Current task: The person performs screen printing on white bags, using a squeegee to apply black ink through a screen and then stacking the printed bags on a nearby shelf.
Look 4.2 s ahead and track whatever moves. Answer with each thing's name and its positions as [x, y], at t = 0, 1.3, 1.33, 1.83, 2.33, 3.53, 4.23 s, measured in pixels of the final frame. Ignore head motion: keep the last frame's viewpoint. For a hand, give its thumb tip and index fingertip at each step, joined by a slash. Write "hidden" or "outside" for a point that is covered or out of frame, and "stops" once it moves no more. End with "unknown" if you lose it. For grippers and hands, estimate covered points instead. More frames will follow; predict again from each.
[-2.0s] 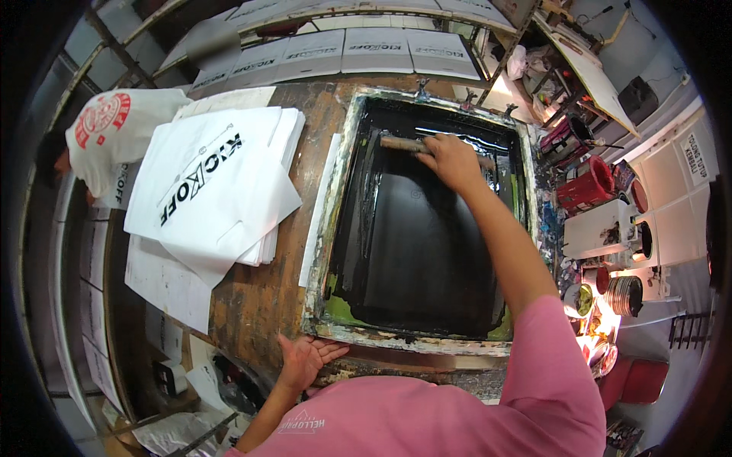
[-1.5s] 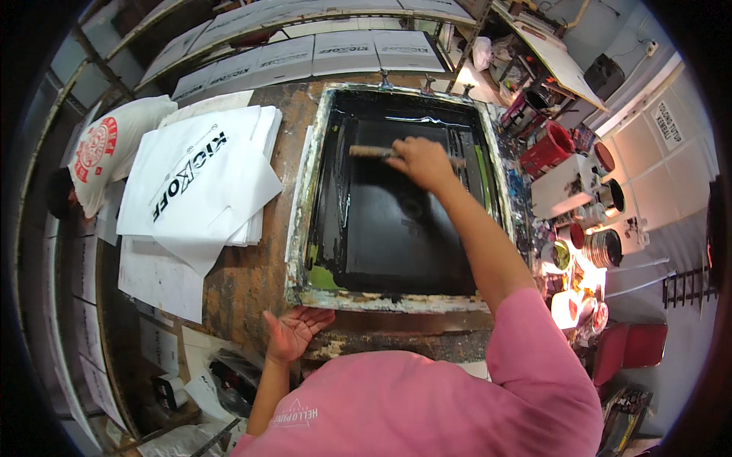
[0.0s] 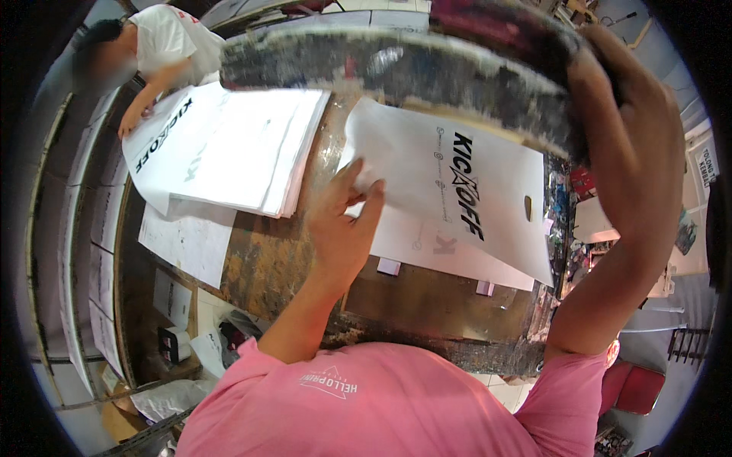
wooden squeegee: [503, 32] [437, 287] [435, 291] [451, 163] [462, 123] [533, 78] [525, 48]
ink-stained screen printing frame: [412, 71] [448, 195] [446, 197] [445, 196] [445, 196] [431, 105] [428, 80]
white KICKOFF bag: [452, 189] [234, 128] [234, 128] [234, 128] [234, 128] [234, 128] hidden
white KICKOFF bag: [440, 251] [440, 251] [440, 251] [440, 251] [440, 251] [440, 251] [443, 199]
left hand: [376, 194]/[353, 164] [291, 270]/[350, 278] [293, 270]/[350, 279] [289, 289]/[341, 296] [281, 299]/[335, 291] [386, 275]/[347, 229] [340, 225]/[322, 206]
right hand: [574, 58]/[574, 31] [432, 301]/[440, 282] [427, 304]/[436, 284] [436, 171]/[446, 155] [443, 125]/[455, 117] [568, 88]/[582, 95] [570, 73]/[585, 73]

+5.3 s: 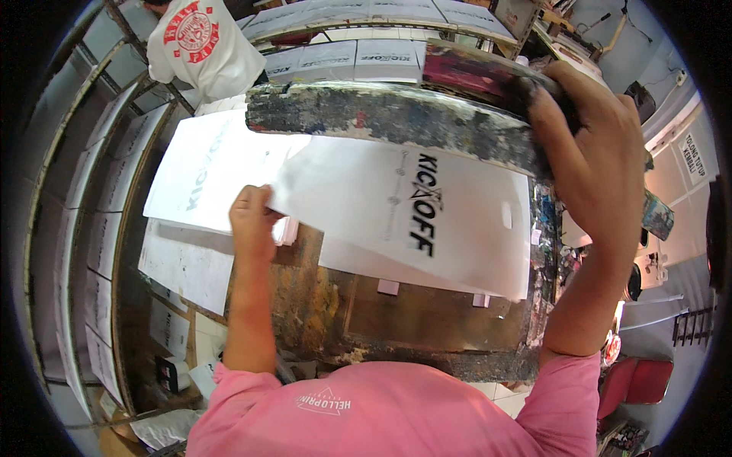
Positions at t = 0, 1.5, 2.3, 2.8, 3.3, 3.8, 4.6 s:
wooden squeegee: [509, 82] [435, 310] [447, 121] [448, 251] [492, 196] [505, 91] [509, 66]
ink-stained screen printing frame: [423, 117] [442, 221] [436, 219] [443, 209] [451, 161] [435, 124] [422, 112]
white KICKOFF bag: [406, 208] [201, 81] [201, 81] [201, 81] [201, 81] hidden hidden
white KICKOFF bag: [366, 260] [366, 260] [366, 260] [366, 260] [366, 260] [438, 222] [312, 198]
left hand: [262, 185]/[265, 198] [297, 293]/[342, 304] [282, 321]/[338, 311] [292, 309]/[345, 304] [337, 272]/[343, 232] [348, 245]/[339, 242] [194, 175]/[203, 177]
right hand: [540, 101]/[549, 85] [421, 320]/[427, 298] [436, 128]/[443, 122] [433, 258]/[446, 243] [492, 214]/[514, 198] [529, 107]/[546, 89] [541, 77]/[551, 68]

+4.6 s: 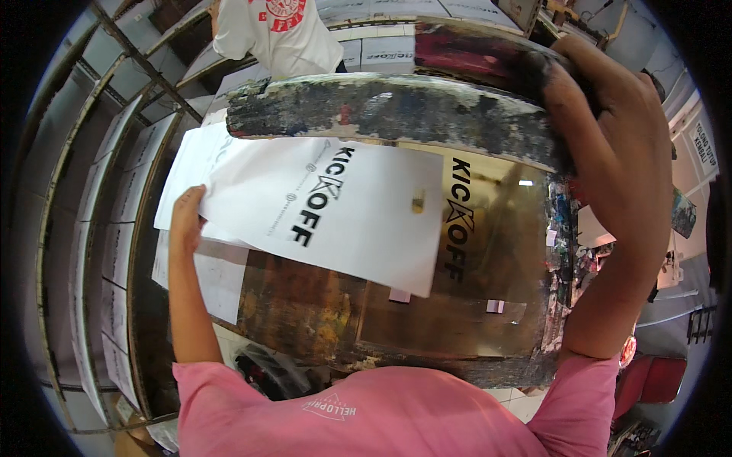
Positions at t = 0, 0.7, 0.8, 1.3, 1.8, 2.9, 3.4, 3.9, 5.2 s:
wooden squeegee: [515, 63] [533, 72] [525, 80] [511, 108] [510, 111] [517, 107] [514, 99] [521, 111] [545, 116]
ink-stained screen printing frame: [429, 112] [443, 135] [436, 137] [450, 118] [447, 118] [441, 126] [446, 123] [446, 117] [405, 97]
white KICKOFF bag: [320, 206] [251, 203] [252, 200] [218, 228] [218, 228] hidden hidden hidden hidden
thin bunch of white bags: [185, 171] [185, 171] [185, 171] [185, 171] [185, 171] [214, 183] [201, 182] [317, 199] [462, 226]
left hand: [201, 187]/[210, 189] [169, 156]/[165, 158] [172, 148]/[161, 152] [375, 292]/[370, 280] [291, 182]/[281, 177] [274, 160]/[271, 147] [256, 143]/[259, 150] [398, 172]/[379, 151] [549, 197]/[549, 174]
right hand: [551, 75]/[561, 62] [573, 86]/[571, 65] [559, 89]/[562, 63] [532, 116]/[560, 106] [525, 122]/[557, 123] [527, 117]/[553, 95] [529, 116]/[550, 91] [524, 103]/[552, 120] [547, 89]/[584, 172]

